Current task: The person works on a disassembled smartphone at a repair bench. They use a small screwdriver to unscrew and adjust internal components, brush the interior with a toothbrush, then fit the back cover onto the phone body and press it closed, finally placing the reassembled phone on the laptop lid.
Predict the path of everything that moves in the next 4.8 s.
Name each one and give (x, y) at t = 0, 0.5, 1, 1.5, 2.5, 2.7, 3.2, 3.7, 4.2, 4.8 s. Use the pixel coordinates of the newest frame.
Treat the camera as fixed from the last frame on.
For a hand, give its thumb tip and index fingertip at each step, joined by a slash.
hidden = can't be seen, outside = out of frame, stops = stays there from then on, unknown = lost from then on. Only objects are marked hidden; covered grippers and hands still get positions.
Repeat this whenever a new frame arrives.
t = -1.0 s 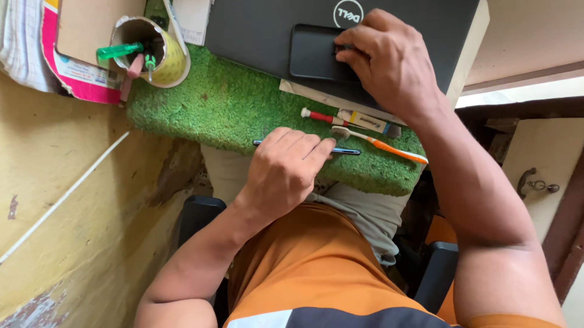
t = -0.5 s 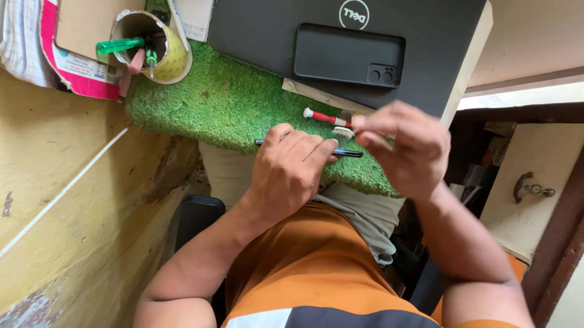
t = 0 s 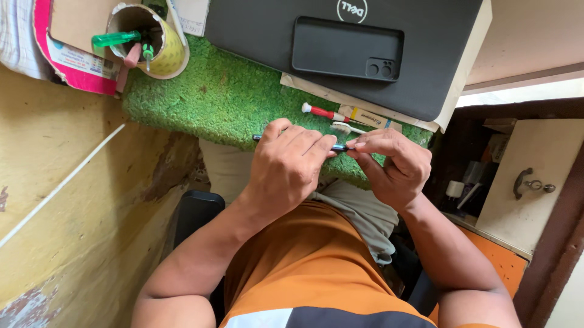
smartphone with blue edges: (308, 143) (309, 145) (317, 139) (356, 41) (349, 53) (353, 63) (361, 121) (356, 154) (362, 161) (360, 168)
black phone back cover: (347, 49) (347, 49) (347, 49) (347, 49) (352, 57) (357, 66) (370, 119) (365, 152) (370, 159) (375, 161)
left hand: (328, 151)/(331, 138) (329, 152)/(332, 140) (306, 140)/(309, 127) (332, 59)/outside (309, 84)/(307, 10) (313, 89)/(310, 23) (318, 118)/(334, 102) (308, 151)/(327, 140) (318, 165)/(331, 155) (343, 178)/(348, 160)
right hand: (350, 150)/(361, 145) (349, 153)/(354, 150) (365, 138)/(370, 134) (405, 38)/(407, 22) (372, 93)/(392, 28) (372, 97)/(399, 36) (394, 129)/(404, 104) (396, 154)/(397, 140) (395, 156)/(395, 141) (401, 161)/(394, 145)

